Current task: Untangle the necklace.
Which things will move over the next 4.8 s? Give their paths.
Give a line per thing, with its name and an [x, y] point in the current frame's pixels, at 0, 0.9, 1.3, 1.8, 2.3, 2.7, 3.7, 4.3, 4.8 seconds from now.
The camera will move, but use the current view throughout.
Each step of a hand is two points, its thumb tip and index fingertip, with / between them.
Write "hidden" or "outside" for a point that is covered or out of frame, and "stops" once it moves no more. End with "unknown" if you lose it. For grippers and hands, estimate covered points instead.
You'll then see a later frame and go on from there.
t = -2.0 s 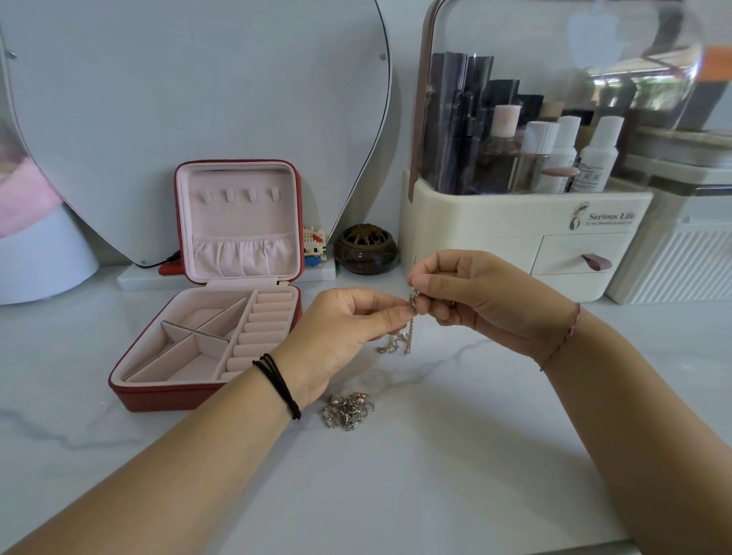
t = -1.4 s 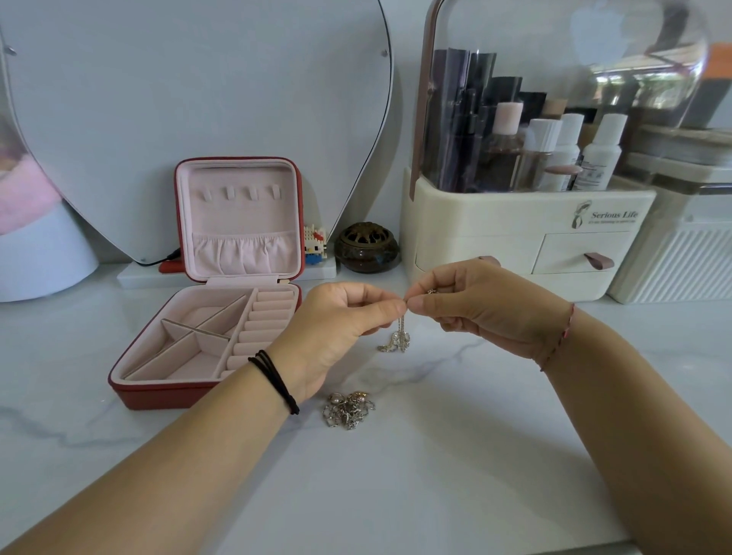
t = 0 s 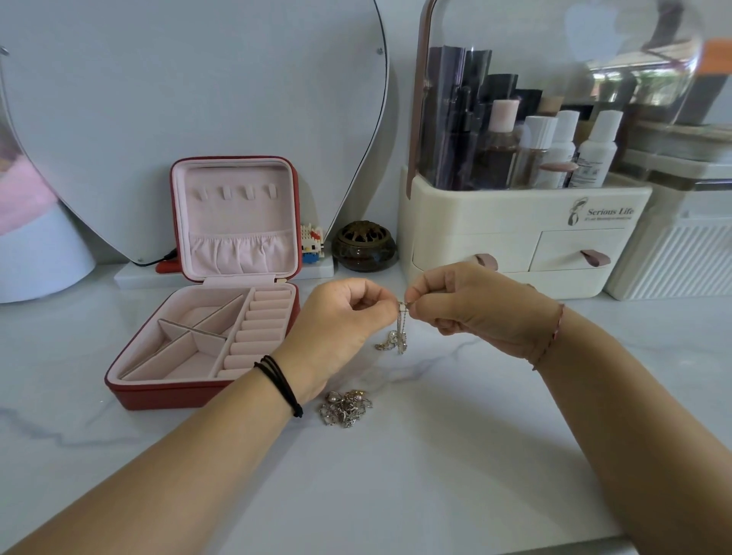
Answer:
thin silver necklace with gold bead: [401, 324] [401, 324] [403, 322] [407, 317] [405, 320] [415, 308] [416, 264] [405, 310] [395, 322]
left hand: [398, 305]/[401, 307] [397, 303]/[406, 323] [394, 292]/[400, 313] [396, 278]/[391, 296] [385, 271]/[390, 285] [380, 272]/[367, 287] [360, 286]/[361, 297] [390, 280]/[410, 295] [408, 309]/[418, 307]
right hand: [408, 312]/[405, 314] [407, 314]/[402, 318] [408, 304]/[406, 306] [409, 294]/[414, 298] [410, 286]/[416, 291] [429, 268]/[431, 269] [467, 229]/[467, 235] [417, 284]/[407, 279] [414, 291]/[406, 285]

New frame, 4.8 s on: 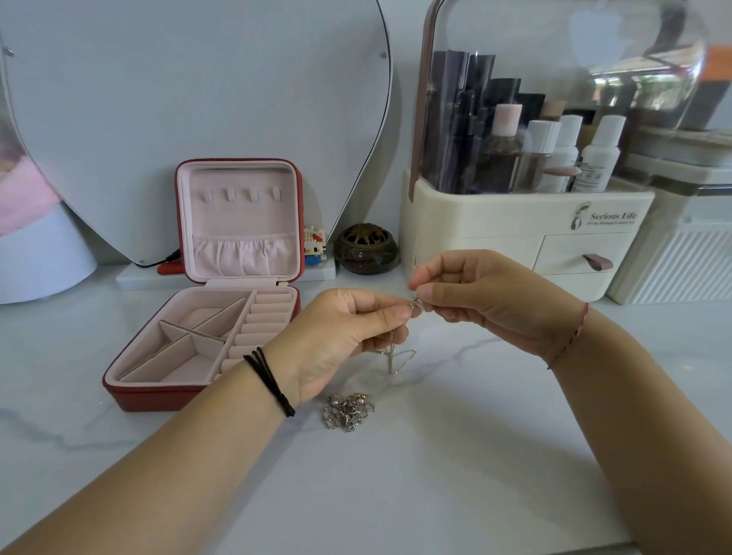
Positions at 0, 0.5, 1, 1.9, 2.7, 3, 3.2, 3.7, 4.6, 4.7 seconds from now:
left hand: [411, 313]/[421, 311] [406, 314]/[409, 310] [400, 295]/[416, 307] [406, 315]/[415, 317] [402, 307]/[403, 306] [402, 306]/[406, 307] [405, 308]/[411, 313] [402, 301]/[401, 298] [406, 308]/[409, 307] [403, 308]/[407, 310]
right hand: [417, 294]/[409, 288] [417, 294]/[400, 283] [424, 293]/[400, 284] [417, 295]/[405, 291] [403, 307]/[402, 307] [402, 304]/[406, 309] [407, 307]/[409, 312] [409, 309]/[415, 311] [409, 315]/[417, 321] [407, 315]/[417, 319]

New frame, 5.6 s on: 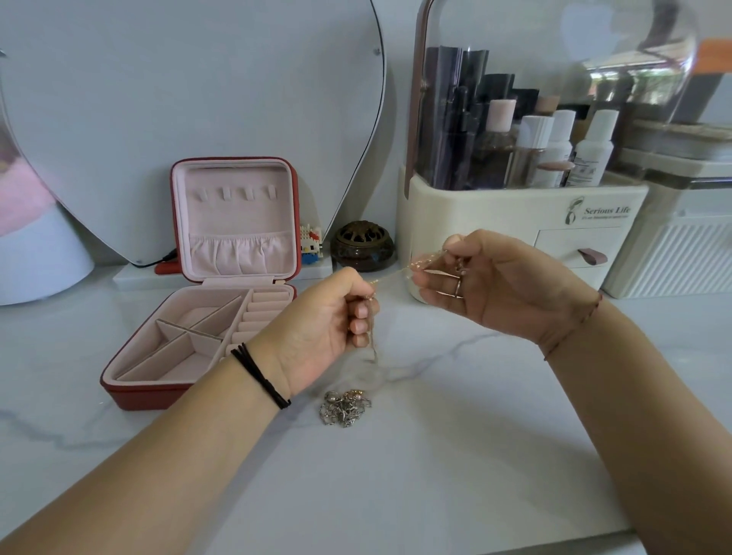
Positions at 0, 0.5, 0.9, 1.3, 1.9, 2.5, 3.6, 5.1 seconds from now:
thin silver necklace with gold bead: [400, 271] [454, 272] [401, 267] [403, 258] [408, 321] [409, 326] [385, 328] [391, 324]
left hand: [373, 289]/[360, 293] [363, 283]/[352, 288] [332, 259]/[330, 262] [360, 269]/[345, 261] [398, 299]/[411, 292] [400, 298]/[411, 303] [389, 292]/[398, 296] [386, 295]/[388, 291]
right hand: [444, 253]/[454, 260] [454, 248]/[457, 252] [474, 248]/[473, 246] [475, 235]/[487, 242] [411, 276]/[395, 278] [402, 279]/[400, 291] [393, 292]/[395, 306] [394, 298]/[401, 301]

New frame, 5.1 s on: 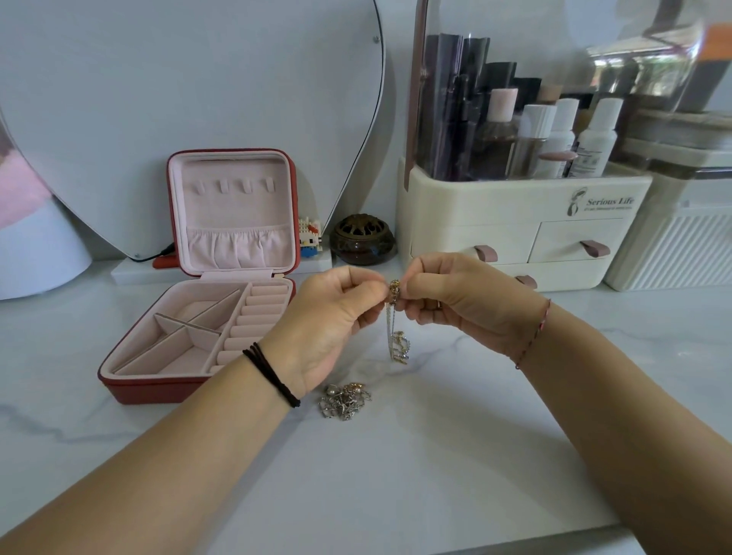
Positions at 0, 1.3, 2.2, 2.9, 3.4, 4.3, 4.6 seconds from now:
thin silver necklace with gold bead: [391, 317] [403, 256] [433, 276] [398, 281] [395, 295] [388, 303] [396, 304]
left hand: [386, 288]/[388, 283] [357, 286]/[357, 273] [374, 261]/[384, 270] [393, 260]/[427, 317] [379, 263]/[388, 270] [380, 266]/[381, 257] [378, 265]/[381, 260]
right hand: [394, 291]/[401, 294] [454, 245]/[436, 242] [443, 236]/[446, 237] [408, 276]/[407, 274] [394, 285]/[398, 288] [386, 280]/[387, 289] [393, 287]/[395, 286]

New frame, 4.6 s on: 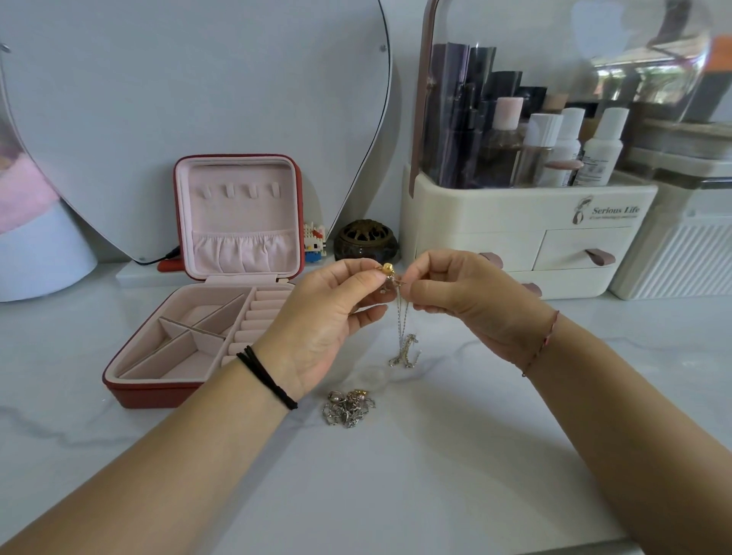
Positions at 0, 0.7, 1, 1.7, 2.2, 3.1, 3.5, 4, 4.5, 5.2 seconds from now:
thin silver necklace with gold bead: [400, 311] [391, 313] [394, 313] [397, 312] [393, 308] [392, 307] [366, 269] [381, 261] [360, 300] [379, 271]
left hand: [383, 272]/[386, 267] [383, 268]/[381, 261] [385, 270]/[383, 263] [375, 265]/[374, 263] [383, 274]/[381, 273] [370, 272]/[370, 272] [329, 249]/[331, 247] [320, 247]/[321, 245] [353, 247]/[355, 245] [335, 240]/[353, 239]
right hand: [398, 294]/[399, 292] [394, 284]/[384, 298] [390, 286]/[395, 295] [392, 292]/[395, 288] [400, 283]/[400, 286] [400, 282]/[388, 282] [456, 218]/[485, 263] [506, 212]/[523, 238] [401, 298]/[398, 310] [443, 229]/[430, 250]

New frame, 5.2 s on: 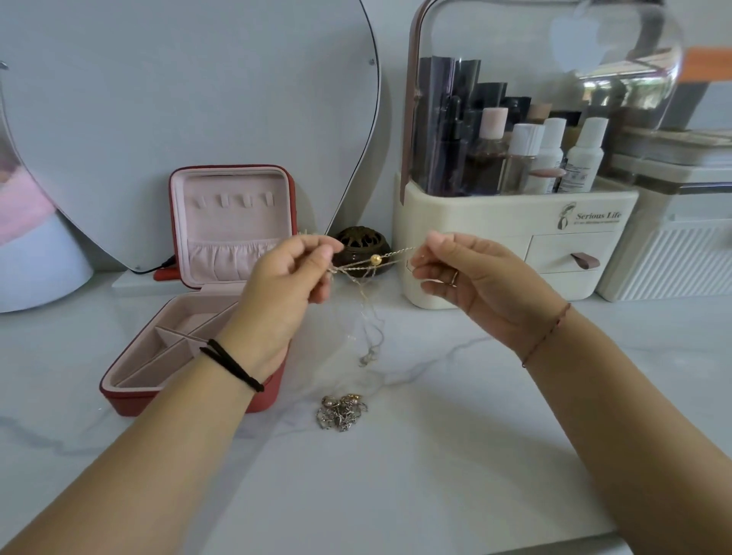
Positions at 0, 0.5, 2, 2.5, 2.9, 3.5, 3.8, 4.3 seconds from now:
thin silver necklace with gold bead: [369, 278] [373, 290] [370, 321] [373, 320] [375, 321] [372, 320] [358, 318] [376, 323]
left hand: [327, 249]/[345, 247] [364, 275]/[375, 274] [369, 277]/[382, 265] [366, 269]/[378, 258] [367, 271]/[380, 260] [360, 269]/[378, 262] [358, 265]/[375, 258] [365, 266]/[375, 254]
right hand: [430, 237]/[419, 257] [445, 225]/[433, 240] [384, 288]/[387, 295] [376, 299]/[379, 291] [380, 290]/[379, 298] [388, 268]/[388, 284] [395, 267]/[395, 280] [377, 285]/[372, 290]

